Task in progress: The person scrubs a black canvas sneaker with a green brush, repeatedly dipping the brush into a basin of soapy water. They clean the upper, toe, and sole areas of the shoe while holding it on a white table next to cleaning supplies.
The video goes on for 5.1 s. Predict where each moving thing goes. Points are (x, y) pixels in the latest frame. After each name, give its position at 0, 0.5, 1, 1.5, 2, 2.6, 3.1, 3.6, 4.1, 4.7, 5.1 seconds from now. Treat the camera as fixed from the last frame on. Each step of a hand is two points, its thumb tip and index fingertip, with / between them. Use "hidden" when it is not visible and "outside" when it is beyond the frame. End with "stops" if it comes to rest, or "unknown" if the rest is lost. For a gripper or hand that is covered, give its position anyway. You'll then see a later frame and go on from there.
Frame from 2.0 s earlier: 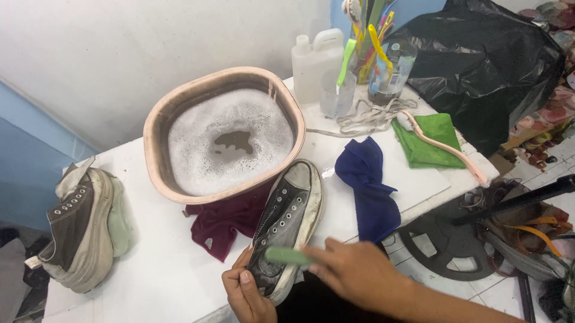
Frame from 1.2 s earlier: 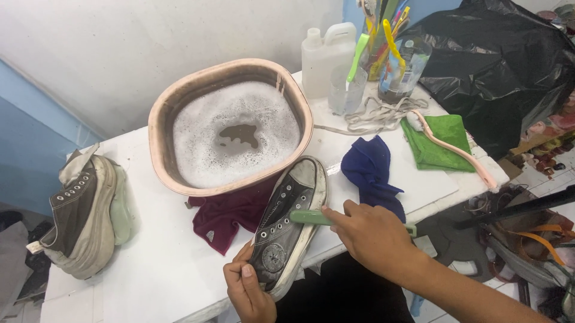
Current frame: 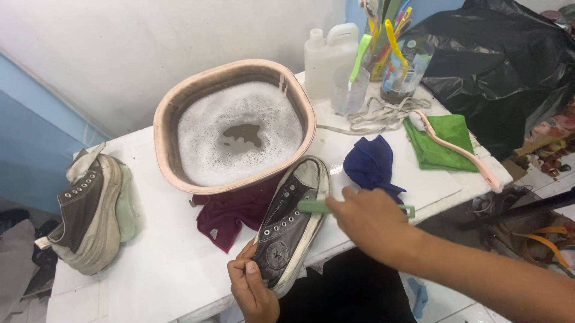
green scrubbing brush: (341, 208) (341, 197) (317, 220) (313, 225) (311, 250) (313, 252) (306, 261) (333, 218) (338, 210) (325, 271) (334, 232)
left hand: (249, 265)/(259, 261) (249, 266)/(259, 261) (249, 266)/(259, 264) (248, 271)/(259, 265) (244, 256)/(256, 257) (244, 236)/(252, 244) (236, 244)/(247, 245) (233, 246)/(244, 247) (236, 248)/(245, 249) (255, 239)/(250, 258) (256, 239)/(250, 255)
right hand: (344, 212)/(330, 196) (340, 201)/(336, 190) (315, 229)/(310, 211) (313, 235)/(308, 217) (315, 255)/(300, 242) (319, 251)/(307, 235) (307, 271)/(298, 251) (332, 223)/(327, 206) (336, 207)/(327, 201) (317, 281)/(320, 264) (322, 234)/(335, 227)

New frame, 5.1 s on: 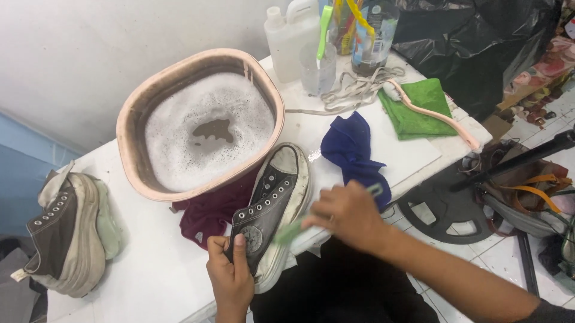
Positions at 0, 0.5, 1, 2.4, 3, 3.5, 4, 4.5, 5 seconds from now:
black canvas sneaker: (272, 214) (271, 214) (271, 217) hidden hidden (277, 210) (262, 216) (253, 228) (270, 208)
green scrubbing brush: (314, 219) (300, 205) (303, 199) (392, 2) (391, 18) (400, 13) outside outside (312, 193)
right hand: (302, 223)/(317, 214) (293, 208)/(301, 192) (299, 194)/(311, 180) (390, 14)/(388, 10) (393, 13)/(395, 14) (414, 9)/(412, 4) outside outside (315, 193)/(319, 191)

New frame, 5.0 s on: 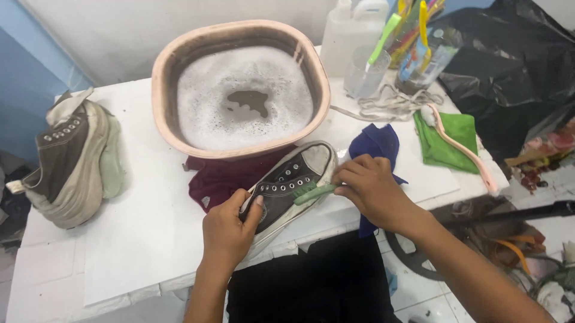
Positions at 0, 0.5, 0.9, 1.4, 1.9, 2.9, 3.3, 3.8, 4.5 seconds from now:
green scrubbing brush: (332, 188) (344, 178) (344, 183) (332, 195) (333, 189) (321, 198) (312, 205) (342, 188) (352, 159)
left hand: (258, 198)/(255, 212) (256, 207)/(251, 216) stops
right hand: (336, 190)/(340, 188) (327, 191)/(336, 180) (324, 192)/(341, 188) (308, 206)/(318, 195) (306, 202)/(322, 190) (287, 211)/(311, 200) (283, 223)/(304, 204) (308, 189)/(336, 189) (327, 159)/(348, 163)

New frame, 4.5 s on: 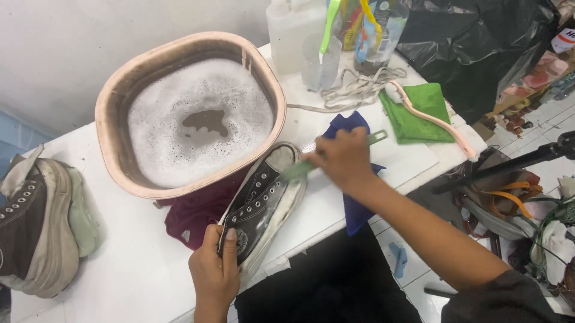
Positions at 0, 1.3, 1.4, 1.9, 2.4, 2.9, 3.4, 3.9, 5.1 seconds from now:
black canvas sneaker: (259, 208) (259, 205) (260, 204) (260, 206) (254, 211) (253, 218) (259, 210) (262, 201) (261, 207)
green scrubbing brush: (323, 160) (330, 164) (331, 164) (329, 167) (330, 167) (331, 166) (328, 175) (320, 190) (319, 181)
left hand: (229, 233)/(231, 246) (227, 235)/(230, 249) (228, 235)/(230, 250) (229, 234)/(230, 250) (241, 263)/(235, 258) (233, 232)/(231, 224) (237, 238)/(228, 235) (264, 237)/(250, 235) (255, 240)/(242, 246)
right hand: (298, 165)/(321, 164) (317, 159)/(329, 162) (316, 161)/(329, 163) (316, 160)/(328, 165) (317, 159)/(327, 165) (321, 153)/(330, 164) (307, 183)/(325, 175) (294, 204)/(316, 191) (297, 184)/(317, 177)

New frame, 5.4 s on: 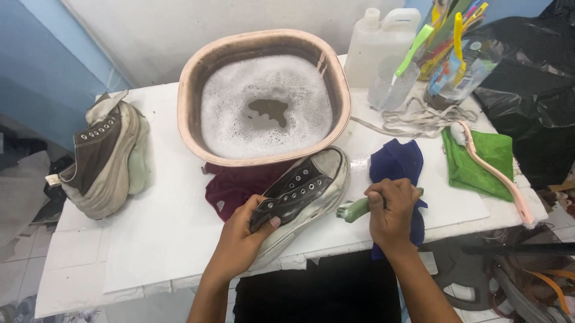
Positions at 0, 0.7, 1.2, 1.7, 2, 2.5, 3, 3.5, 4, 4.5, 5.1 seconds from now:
green scrubbing brush: (370, 204) (370, 196) (371, 199) (361, 205) (361, 204) (335, 226) (351, 209) (355, 203) (342, 210) (337, 212) (356, 200)
left hand: (279, 220)/(277, 217) (280, 222)/(279, 203) (280, 223)/(284, 204) (279, 224)/(282, 209) (280, 225)/(286, 213) (282, 216)/(284, 221) (282, 217)/(282, 218) (281, 218)/(284, 212) (282, 215)/(283, 209) (283, 217)/(282, 216) (284, 219)/(281, 218)
right hand: (370, 195)/(366, 201) (366, 190)/(365, 192) (365, 194)/(367, 196) (344, 206)/(357, 201) (344, 205)/(353, 203) (305, 234)/(324, 220) (323, 207)/(345, 202) (329, 203)/(351, 197) (318, 194)/(337, 198) (315, 194)/(328, 203) (338, 183)/(351, 191)

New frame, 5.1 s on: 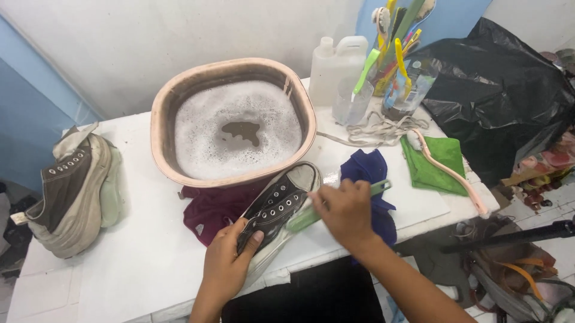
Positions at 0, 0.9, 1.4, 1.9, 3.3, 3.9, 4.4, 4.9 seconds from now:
black canvas sneaker: (276, 214) (270, 225) (275, 219) (277, 218) (280, 230) (282, 222) (279, 224) (273, 222)
green scrubbing brush: (328, 208) (358, 204) (356, 212) (359, 215) stops
left hand: (261, 232)/(258, 233) (264, 261)/(283, 254) (250, 239)/(256, 232) (253, 238)/(256, 232) (292, 170)/(296, 165) (264, 221)/(254, 203) (251, 255)/(245, 239) (229, 210)/(224, 221)
right hand: (310, 193)/(323, 200) (349, 193)/(352, 204) (350, 198)/(352, 206) stops

